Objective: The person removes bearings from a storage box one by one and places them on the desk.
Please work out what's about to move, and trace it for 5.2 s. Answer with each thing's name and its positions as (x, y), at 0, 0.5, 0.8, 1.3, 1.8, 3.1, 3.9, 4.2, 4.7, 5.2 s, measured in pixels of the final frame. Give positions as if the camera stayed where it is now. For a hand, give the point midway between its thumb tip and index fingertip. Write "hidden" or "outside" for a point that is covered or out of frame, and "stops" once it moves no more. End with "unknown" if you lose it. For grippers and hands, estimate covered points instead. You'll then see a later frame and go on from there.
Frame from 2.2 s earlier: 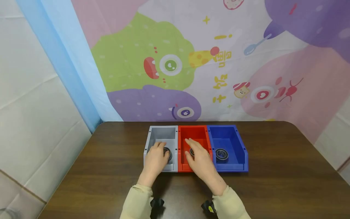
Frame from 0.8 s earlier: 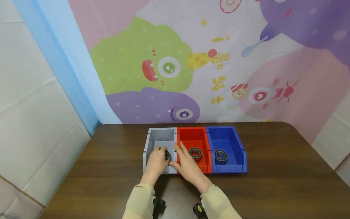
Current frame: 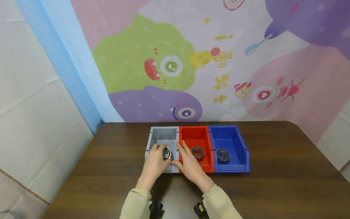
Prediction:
black and silver ball bearing: (167, 154) (166, 154) (166, 155) (162, 158) (160, 160) (153, 170) (153, 181) (153, 184) (152, 185) (150, 186)
left hand: (168, 150) (168, 151) (166, 152) (165, 154) (162, 156) (156, 166) (156, 178) (156, 181) (154, 183) (150, 184)

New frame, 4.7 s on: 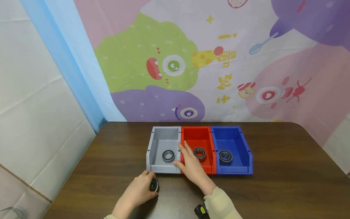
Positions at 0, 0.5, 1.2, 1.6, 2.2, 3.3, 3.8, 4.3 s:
left hand: (155, 183) (151, 184) (150, 185) (151, 185) (153, 184) (160, 164) (167, 156) (168, 155)

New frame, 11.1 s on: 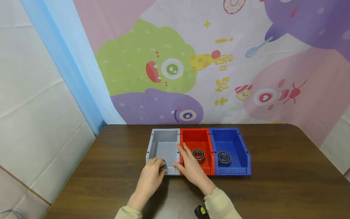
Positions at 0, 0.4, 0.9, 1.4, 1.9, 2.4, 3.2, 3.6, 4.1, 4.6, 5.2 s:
black and silver ball bearing: (162, 164) (161, 167) (161, 169) (159, 172) (161, 175) (165, 178) (168, 187) (168, 189) stops
left hand: (164, 164) (163, 166) (163, 169) (160, 172) (163, 176) (167, 180) (168, 186) (167, 189) (166, 191) (165, 191) (166, 186)

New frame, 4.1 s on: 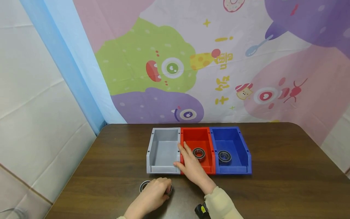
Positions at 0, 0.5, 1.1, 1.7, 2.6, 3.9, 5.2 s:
left hand: (166, 190) (166, 190) (167, 185) (178, 154) (181, 152) stops

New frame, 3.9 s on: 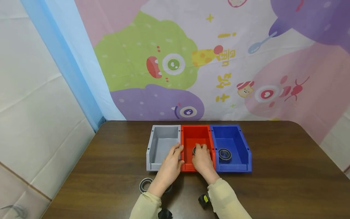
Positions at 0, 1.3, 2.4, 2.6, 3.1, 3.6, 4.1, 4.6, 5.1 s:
black and silver ball bearing: (197, 151) (196, 149) (195, 152) (195, 153) (194, 155) (192, 160) (191, 162) (189, 167) (188, 172)
right hand: (192, 148) (190, 146) (188, 149) (188, 150) (188, 151) (186, 157) (185, 161) (184, 164) (182, 169)

